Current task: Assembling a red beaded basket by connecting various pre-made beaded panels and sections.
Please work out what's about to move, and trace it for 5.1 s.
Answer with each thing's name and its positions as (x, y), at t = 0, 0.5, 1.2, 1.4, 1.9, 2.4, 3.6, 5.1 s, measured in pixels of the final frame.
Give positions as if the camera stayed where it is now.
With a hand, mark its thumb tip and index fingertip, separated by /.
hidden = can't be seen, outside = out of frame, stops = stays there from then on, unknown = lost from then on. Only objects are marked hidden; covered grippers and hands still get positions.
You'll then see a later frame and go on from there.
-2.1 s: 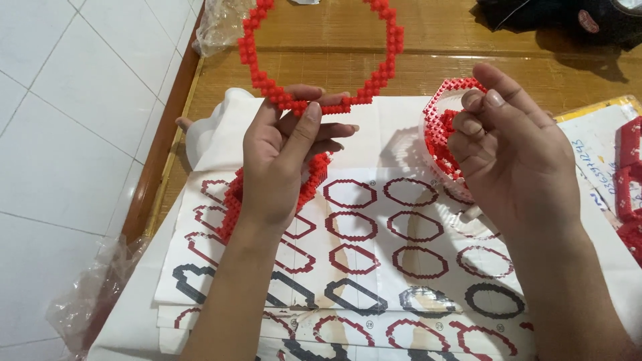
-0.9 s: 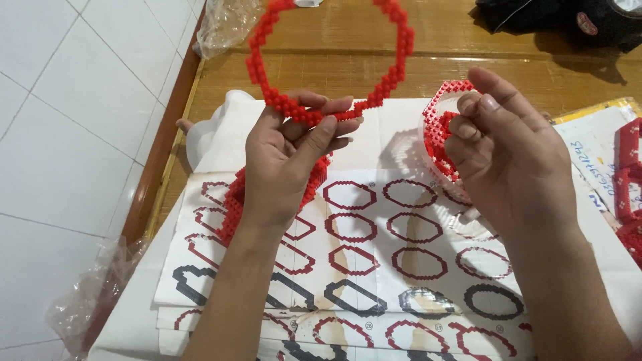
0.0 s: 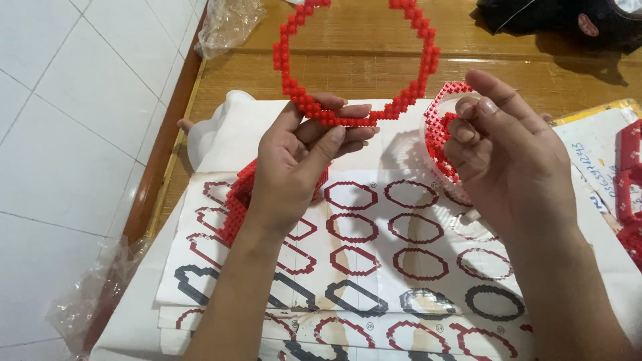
red beaded ring: (356, 56) (374, 79) (387, 74) (394, 72) (394, 83) (245, 89) (301, 173) (302, 198)
red beaded basket section with white flowers: (275, 199) (275, 199) (275, 199) (275, 199) (275, 199) (275, 199) (310, 203) (299, 197)
left hand: (340, 131)/(340, 111) (346, 144)/(350, 128) (338, 128)/(356, 124) (330, 126)/(343, 120) (339, 134)/(355, 138) (230, 153)/(212, 141) (262, 199)/(247, 153) (253, 200)/(262, 174)
right hand: (482, 110)/(471, 78) (437, 139)/(440, 107) (444, 129)/(440, 114) (452, 122)/(447, 105) (470, 117)/(455, 98) (420, 156)/(417, 112) (346, 222)/(350, 193) (346, 231)/(329, 211)

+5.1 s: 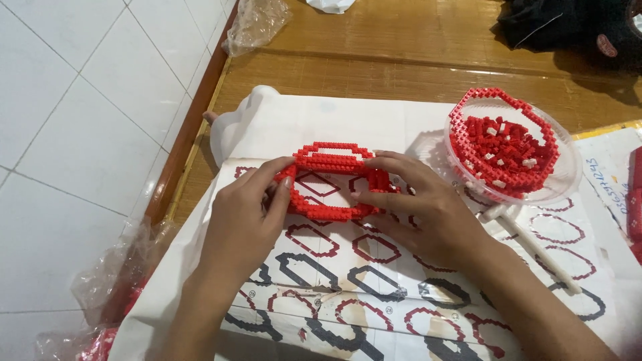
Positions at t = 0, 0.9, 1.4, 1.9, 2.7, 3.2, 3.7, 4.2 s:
red beaded ring: (331, 185) (331, 184) (332, 182) (335, 173) (337, 166) (334, 164) (336, 164) (341, 154)
red beaded basket section with white flowers: (333, 180) (334, 180) (337, 179) (342, 170) (342, 163) (337, 163) (339, 165) (342, 175)
left hand: (287, 182)/(295, 160) (319, 225)/(329, 214) (324, 227)/(329, 214) (333, 214)/(337, 201) (305, 206)/(307, 164) (314, 195)/(316, 154) (316, 197)/(294, 126) (314, 194)/(304, 140)
right hand: (369, 219)/(356, 198) (366, 223)/(349, 200) (374, 216)/(371, 160) (381, 203)/(383, 149) (375, 199)/(367, 153) (373, 200)/(370, 151) (380, 192)/(390, 134) (385, 178)/(395, 128)

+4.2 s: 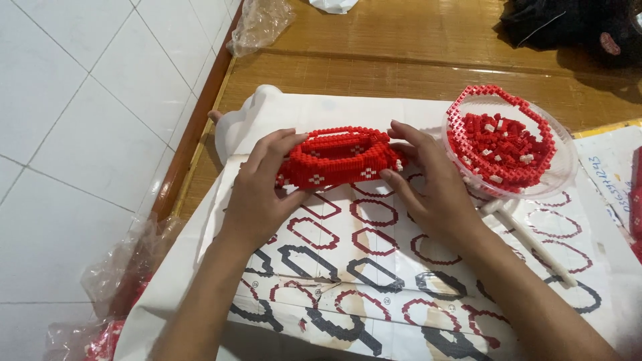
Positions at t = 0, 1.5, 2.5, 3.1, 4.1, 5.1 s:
red beaded ring: (341, 149) (340, 148) (333, 154) (343, 156) (345, 160) (330, 171)
red beaded basket section with white flowers: (341, 168) (342, 168) (336, 174) (346, 177) (348, 181) (327, 194)
left hand: (315, 188)/(305, 136) (314, 182)/(307, 144) (317, 190)/(307, 144) (344, 183)/(338, 156) (341, 176)/(342, 162) (333, 216)/(316, 164)
right hand: (384, 173)/(393, 124) (388, 169)/(383, 139) (362, 165)/(354, 150) (362, 167)/(357, 156) (361, 168)/(359, 161) (369, 172)/(367, 157)

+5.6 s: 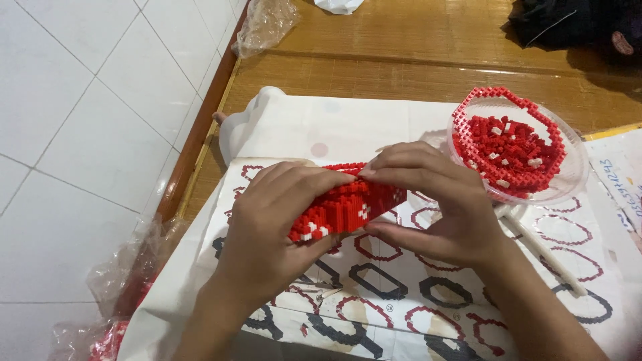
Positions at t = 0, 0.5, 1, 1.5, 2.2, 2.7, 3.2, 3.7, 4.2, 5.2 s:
red beaded ring: (341, 172) (342, 180) (349, 177) (343, 162) (348, 171) (336, 163) (331, 170) (329, 177) (343, 180) (386, 184)
red beaded basket section with white flowers: (343, 208) (339, 212) (353, 206) (356, 187) (358, 193) (341, 190) (324, 199) (320, 207) (334, 218) (393, 220)
left hand: (352, 231)/(348, 180) (324, 231)/(310, 170) (343, 228)/(321, 175) (352, 212)/(328, 152) (363, 213)/(351, 160) (308, 215)/(288, 168) (315, 233)/(292, 168) (324, 229)/(310, 176) (324, 240)/(308, 174) (373, 250)/(350, 179)
right hand: (365, 228)/(366, 174) (387, 222)/(385, 170) (375, 231)/(375, 160) (366, 208)/(374, 165) (371, 210)/(365, 165) (385, 195)/(383, 149) (386, 204)/(380, 155) (377, 206)/(368, 154) (377, 202)/(370, 165) (380, 209)/(379, 163)

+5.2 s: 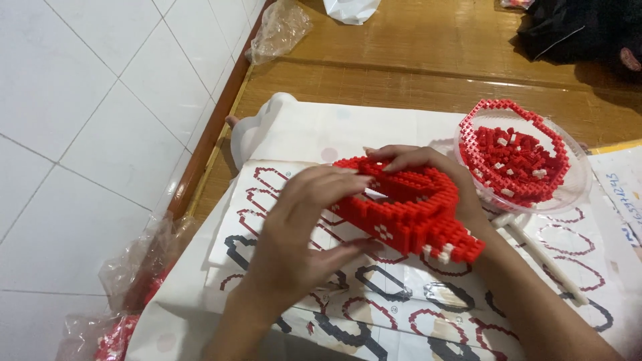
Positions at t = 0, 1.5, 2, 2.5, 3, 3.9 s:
red beaded ring: (395, 188) (251, 165) (207, 145) (289, 164) (320, 171) (335, 161)
red beaded basket section with white flowers: (401, 221) (314, 218) (334, 199) (337, 213) (343, 188) (352, 187)
left hand: (381, 250)/(362, 181) (289, 201)/(263, 158) (194, 159)/(177, 118) (241, 157)/(249, 139) (279, 160)/(282, 119) (283, 164)/(309, 176)
right hand: (388, 212)/(389, 167) (355, 217)/(351, 184) (377, 191)/(391, 132) (376, 227)/(361, 197) (374, 208)/(379, 151) (407, 168)/(409, 118)

